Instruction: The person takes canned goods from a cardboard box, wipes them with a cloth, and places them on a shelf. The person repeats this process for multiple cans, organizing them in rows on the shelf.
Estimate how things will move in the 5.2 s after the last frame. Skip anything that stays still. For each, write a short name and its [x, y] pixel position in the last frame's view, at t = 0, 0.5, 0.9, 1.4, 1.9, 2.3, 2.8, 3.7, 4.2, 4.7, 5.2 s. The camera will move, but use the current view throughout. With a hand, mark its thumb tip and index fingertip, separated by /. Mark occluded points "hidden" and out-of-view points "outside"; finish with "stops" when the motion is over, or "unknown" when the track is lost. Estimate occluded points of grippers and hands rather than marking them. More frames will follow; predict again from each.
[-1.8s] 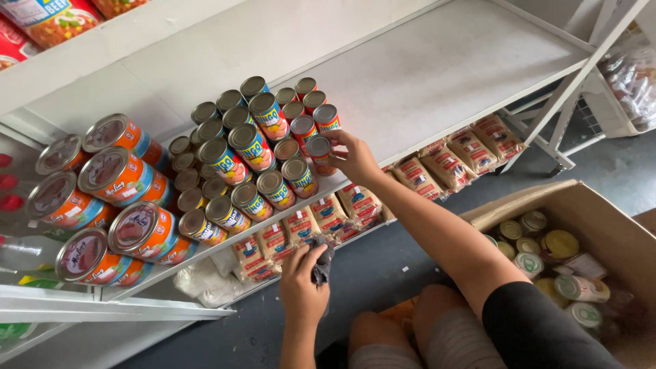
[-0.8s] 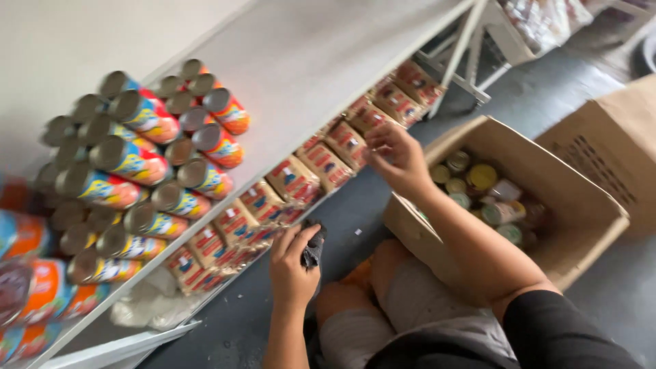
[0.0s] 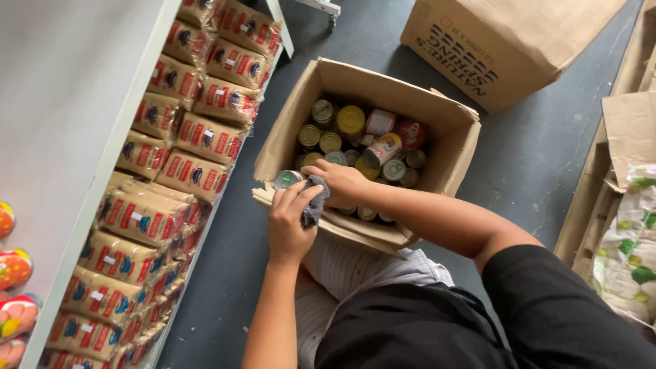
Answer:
grey cloth: [314, 201] [295, 197] [293, 198] [294, 199] [283, 205] [253, 226] [208, 312] [178, 339] [98, 365] [120, 334] [143, 317]
small red Bingo can: hidden hidden hidden hidden hidden [298, 166] [253, 271] [195, 324] [146, 281] [13, 236] [19, 224]
left hand: [317, 204]/[322, 186] [301, 192]/[298, 176] [301, 193]/[297, 177] [301, 193]/[297, 178] [291, 198]/[286, 185] [263, 219]/[253, 207] [209, 295]/[193, 286] [180, 338]/[167, 328] [114, 368]/[74, 356] [133, 340]/[99, 325] [148, 324]/[127, 305]
right hand: [321, 204]/[304, 169] [345, 223]/[329, 199] [345, 220]/[325, 201] [341, 211]/[327, 200] [320, 191]/[309, 176] [312, 163]/[304, 121] [263, 281]/[230, 239] [219, 324]/[152, 302] [167, 280]/[124, 234] [25, 244]/outside [42, 230]/outside

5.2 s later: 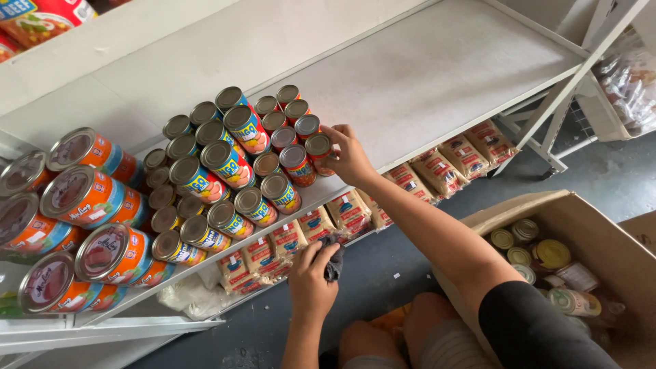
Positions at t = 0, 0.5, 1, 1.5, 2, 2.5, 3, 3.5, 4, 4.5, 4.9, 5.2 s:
grey cloth: [333, 260] [334, 262] [430, 261] [469, 255] [469, 256] [458, 256] [443, 264] [429, 284] [401, 314] [339, 273] [312, 268] [309, 268]
small red Bingo can: [321, 154] [329, 138] stops
small red Bingo can: hidden hidden hidden hidden hidden hidden [558, 221] [461, 285] [425, 297] [389, 275] [326, 163] [320, 159]
white Century can with green lid: [465, 246] [465, 246] [465, 246] [459, 239] [465, 278] [466, 273] [468, 268] stops
left hand: [329, 268]/[334, 245] [332, 271]/[339, 247] [424, 263]/[441, 247] [463, 260]/[484, 246] [461, 261]/[481, 244] [451, 261]/[470, 245] [443, 265]/[457, 250] [433, 280]/[438, 265] [402, 310]/[415, 299] [334, 282]/[346, 263] [310, 282]/[314, 253] [307, 282]/[309, 252]
right hand: [318, 164]/[320, 126] [337, 169]/[354, 120] [509, 221]/[511, 210] [451, 248]/[462, 218] [473, 292]/[459, 267] [450, 250]/[450, 243] [540, 223]/[523, 183] [422, 299]/[431, 242] [398, 305]/[412, 263] [381, 286]/[374, 250] [331, 169]/[327, 139] [332, 162]/[325, 128]

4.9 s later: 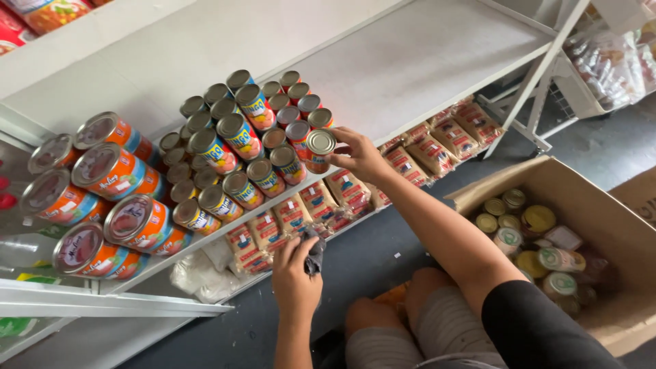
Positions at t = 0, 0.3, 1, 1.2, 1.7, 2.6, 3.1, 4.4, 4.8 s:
grey cloth: [313, 252] [310, 254] [318, 253] [317, 252] [341, 248] [393, 250] [400, 243] [396, 245] [400, 226]
small red Bingo can: [320, 150] [315, 148] [310, 146] [315, 144] [291, 150] stops
small red Bingo can: hidden hidden hidden hidden hidden hidden hidden [447, 219] [448, 199]
left hand: [311, 266]/[313, 238] [308, 267]/[309, 239] [320, 258]/[321, 239] [317, 259]/[320, 237] [344, 249]/[347, 233] [399, 247]/[400, 233] [407, 241]/[409, 228] [402, 243]/[403, 230] [407, 222]/[406, 208]
right hand: [325, 159]/[321, 132] [326, 155]/[318, 123] [314, 166]/[319, 119] [316, 163]/[328, 121] [361, 169]/[375, 142] [443, 235]/[432, 230] [429, 246]/[427, 245] [455, 225]/[445, 202] [448, 211]/[443, 181]

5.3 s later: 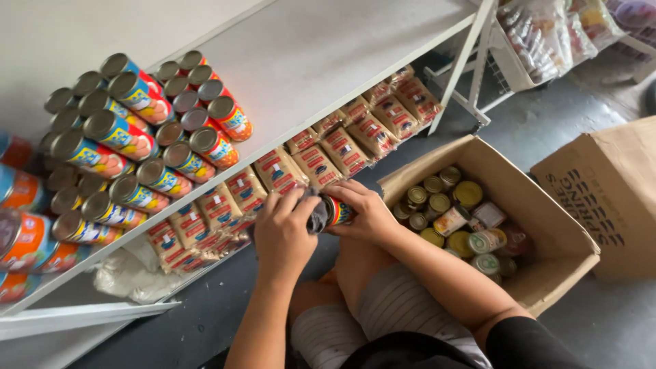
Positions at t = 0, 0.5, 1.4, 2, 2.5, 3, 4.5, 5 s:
grey cloth: [315, 215] [308, 225] [250, 236] [255, 237] [257, 238] [266, 236] [403, 213] [387, 208]
small red Bingo can: [336, 210] [320, 216] [243, 128] [236, 127] [240, 128] stops
white Century can with green lid: hidden hidden hidden hidden hidden hidden [392, 243] [407, 198]
left hand: [310, 220]/[318, 203] [301, 227]/[306, 206] [252, 247]/[250, 222] [254, 246]/[253, 220] [259, 248]/[257, 222] [268, 240]/[267, 220] [401, 216]/[413, 202] [395, 207]/[398, 194]
right hand: [328, 228]/[325, 189] [311, 228]/[301, 190] [240, 146]/[254, 108] [236, 145]/[246, 106] [239, 155]/[255, 90] [244, 147]/[260, 92] [396, 256]/[387, 241] [419, 186]/[411, 175]

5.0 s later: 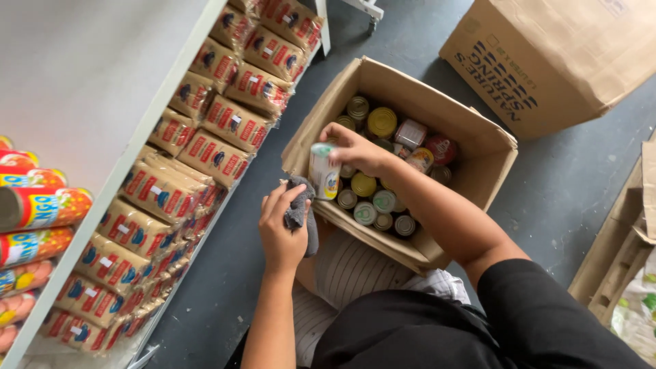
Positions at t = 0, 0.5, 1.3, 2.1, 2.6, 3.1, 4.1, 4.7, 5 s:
grey cloth: [299, 208] [255, 208] [253, 216] [176, 234] [187, 243] [237, 220] [289, 208] [288, 197] [274, 202]
white Century can with green lid: [325, 171] [281, 205] [244, 205] [154, 162] [103, 125] [86, 129] stops
white Century can with green lid: [365, 213] [365, 213] [365, 213] [365, 213] [365, 213] [365, 213] [348, 190] [300, 189] [285, 192]
left hand: [308, 202]/[304, 187] [258, 199]/[246, 183] [244, 221]/[241, 200] [178, 242]/[159, 219] [191, 251]/[175, 231] [240, 216]/[230, 203] [292, 209]/[292, 190] [284, 202]/[281, 178] [271, 208]/[269, 191]
right hand: [331, 158]/[320, 141] [291, 225]/[276, 181] [256, 217]/[238, 186] [182, 182]/[152, 132] [137, 150]/[101, 92] [299, 143]/[302, 133] [366, 198]/[334, 169] [295, 212]/[285, 155] [285, 204]/[280, 152]

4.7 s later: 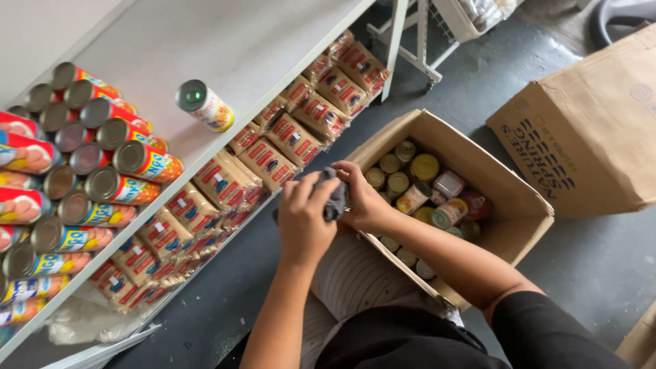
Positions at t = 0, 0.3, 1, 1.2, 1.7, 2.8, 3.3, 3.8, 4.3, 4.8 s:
grey cloth: [333, 197] [321, 198] [287, 196] [246, 211] [235, 234] [349, 209] [342, 213] [318, 212] [332, 219] [319, 229]
white Century can with green lid: [342, 195] [332, 193] [304, 188] [269, 119] [232, 81] stops
white Century can with green lid: hidden hidden hidden hidden hidden hidden [387, 215] [342, 195] [333, 202] [327, 204]
left hand: [328, 201]/[333, 179] [316, 203]/[321, 188] [293, 204]/[292, 183] [249, 201]/[242, 191] [238, 223]/[229, 213] [348, 212]/[356, 193] [344, 216]/[351, 198] [325, 205]/[317, 193] [327, 229]/[336, 205] [324, 230]/[331, 213]
right hand: [330, 216]/[334, 165] [325, 206]/[333, 160] [300, 214]/[303, 154] [260, 149]/[276, 94] [225, 94]/[233, 53] [404, 249]/[393, 216] [397, 227]/[379, 191] [338, 203]/[341, 167] [330, 218]/[346, 164] [326, 219]/[339, 169]

